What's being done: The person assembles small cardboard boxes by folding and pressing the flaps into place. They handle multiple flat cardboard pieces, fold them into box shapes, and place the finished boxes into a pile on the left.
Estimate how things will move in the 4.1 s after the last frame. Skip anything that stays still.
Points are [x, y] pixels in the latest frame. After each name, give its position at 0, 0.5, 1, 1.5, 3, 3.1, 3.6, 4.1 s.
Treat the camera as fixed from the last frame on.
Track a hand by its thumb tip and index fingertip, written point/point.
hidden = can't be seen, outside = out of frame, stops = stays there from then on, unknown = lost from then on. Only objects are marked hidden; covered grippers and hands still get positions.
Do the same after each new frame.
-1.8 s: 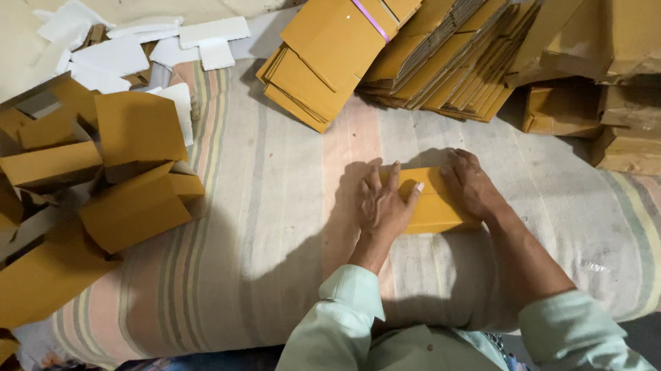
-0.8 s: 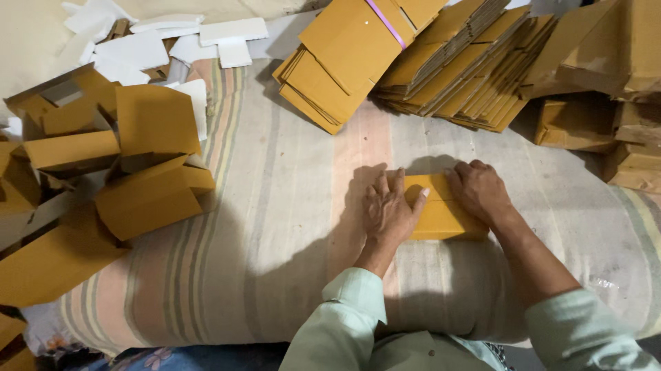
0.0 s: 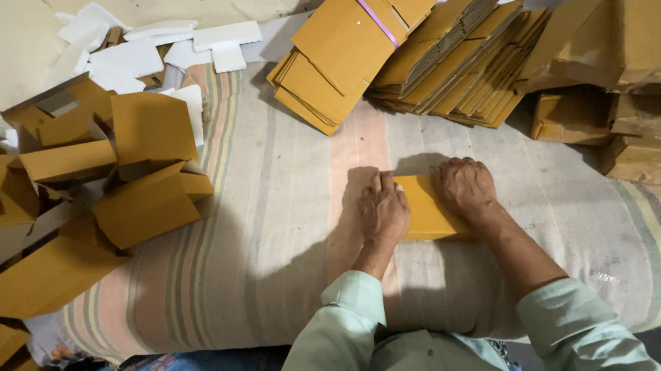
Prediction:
left hand: [400, 189]/[386, 173] [396, 190]/[386, 173] [428, 186]/[417, 174] [440, 165]/[430, 171] [412, 243]/[398, 180] [415, 244]/[401, 181] [419, 206]/[390, 174] [398, 203]/[375, 179]
right hand: [431, 171]/[445, 171] [408, 178]/[418, 172] [444, 182]/[458, 177] [457, 174]/[464, 171] [437, 234]/[449, 177] [430, 237]/[445, 183] [428, 210]/[446, 172] [455, 196]/[473, 170]

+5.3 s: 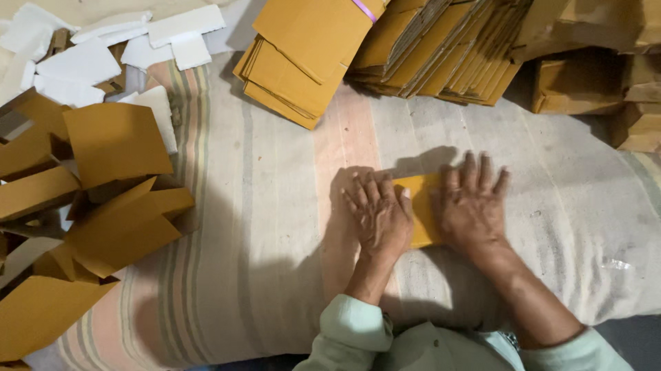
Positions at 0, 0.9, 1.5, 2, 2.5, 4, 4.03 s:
left hand: [404, 190]/[382, 174] [398, 192]/[372, 166] [385, 204]/[364, 178] [398, 193]/[381, 169] [399, 178]/[380, 171] [393, 192]/[370, 172] [396, 193]/[371, 173]
right hand: [433, 188]/[452, 161] [405, 196]/[421, 158] [393, 212]/[396, 176] [420, 189]/[435, 156] [436, 175]/[458, 162] [442, 190]/[469, 153] [438, 193]/[469, 156]

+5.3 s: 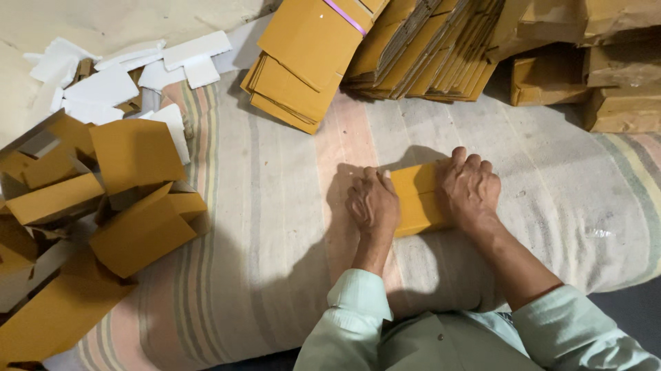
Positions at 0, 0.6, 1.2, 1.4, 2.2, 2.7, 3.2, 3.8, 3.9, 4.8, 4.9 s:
left hand: [393, 173]/[373, 175] [390, 176]/[370, 174] [400, 182]/[365, 172] [392, 188]/[360, 172] [383, 190]/[357, 182] [381, 192]/[360, 183] [380, 191]/[354, 180] [383, 185]/[358, 171] [403, 184]/[369, 169] [394, 181]/[371, 169] [401, 181]/[372, 171]
right hand: [438, 164]/[462, 156] [432, 164]/[459, 161] [417, 178]/[451, 147] [427, 177]/[451, 145] [389, 188]/[406, 157] [419, 177]/[438, 144] [435, 167]/[459, 137] [425, 175]/[464, 140] [419, 180]/[463, 145] [433, 167]/[462, 142] [425, 175]/[463, 147]

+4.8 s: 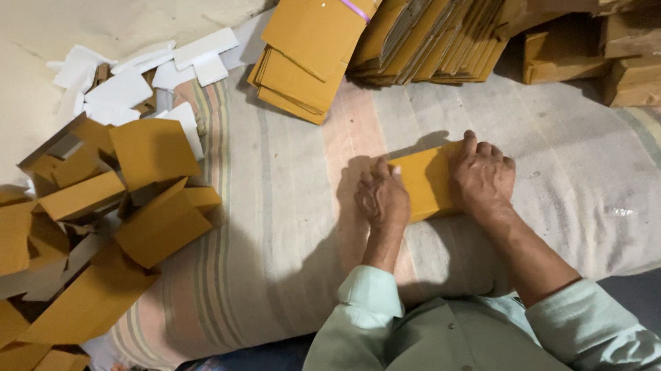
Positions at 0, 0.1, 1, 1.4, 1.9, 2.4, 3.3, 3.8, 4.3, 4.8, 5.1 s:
left hand: [403, 168]/[380, 157] [410, 168]/[380, 159] [407, 170]/[379, 159] [405, 169]/[378, 159] [403, 169]/[380, 160] [401, 167]/[379, 161] [409, 163]/[381, 163] [415, 169]/[380, 162] [404, 166]/[377, 160] [413, 157]/[381, 164] [408, 158]/[381, 160]
right hand: [442, 152]/[473, 125] [434, 161]/[474, 130] [420, 164]/[463, 128] [452, 148]/[477, 118] [416, 158]/[437, 124] [401, 168]/[421, 135] [439, 154]/[467, 121] [435, 156]/[466, 123] [436, 155]/[466, 123] [431, 149]/[464, 141] [435, 146]/[463, 141]

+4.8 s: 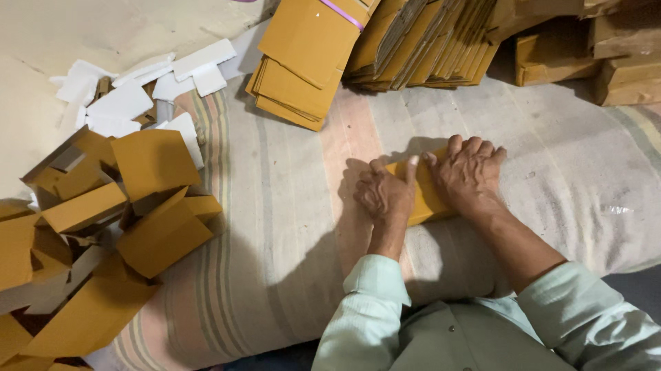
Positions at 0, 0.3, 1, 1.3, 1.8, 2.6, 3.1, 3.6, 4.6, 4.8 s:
small brown cardboard box: [432, 187] [433, 188] [428, 187] [426, 186] [425, 185] [415, 179] outside outside stops
foldable brown cardboard box blank: hidden hidden hidden hidden hidden hidden hidden hidden outside [415, 128]
left hand: [410, 162]/[378, 169] [405, 163]/[379, 165] [413, 178]/[365, 167] [399, 179]/[362, 170] [400, 179]/[366, 174] [358, 198]/[343, 185] outside [351, 128]/[348, 121] [295, 36]/[296, 41] [300, 141]/[307, 146]
right hand: [427, 153]/[460, 145] [431, 151]/[458, 145] [420, 168]/[454, 138] [430, 167]/[454, 134] [447, 162]/[465, 132] [491, 157]/[484, 139] [433, 167]/[435, 162] [440, 184]/[450, 158] [447, 173]/[465, 142] [520, 156]/[516, 132]

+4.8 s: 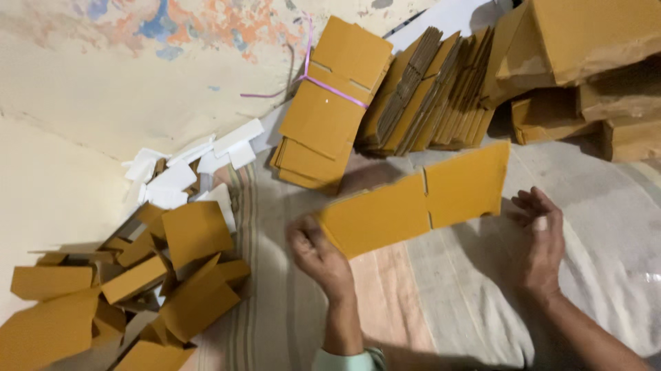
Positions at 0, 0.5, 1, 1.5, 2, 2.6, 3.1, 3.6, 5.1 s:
foldable brown cardboard box blank: [415, 200] [432, 232] [433, 234] [430, 237] [432, 240] [428, 246] [426, 234] [439, 232] [425, 212]
left hand: [310, 220]/[317, 222] [344, 238]/[346, 241] [371, 238]/[366, 224] [404, 252]/[385, 227] [415, 261]/[396, 235] [427, 261]/[391, 243] [422, 248]/[402, 244] [454, 269]/[428, 247] [432, 250]/[406, 225]
right hand: [528, 220]/[524, 193] [532, 223]/[519, 214] [465, 221]/[456, 202] [449, 213]/[453, 204] [429, 220]/[448, 214] [425, 235]/[412, 221] [423, 207]/[428, 202] [409, 175]/[404, 155] [461, 242]/[462, 187]

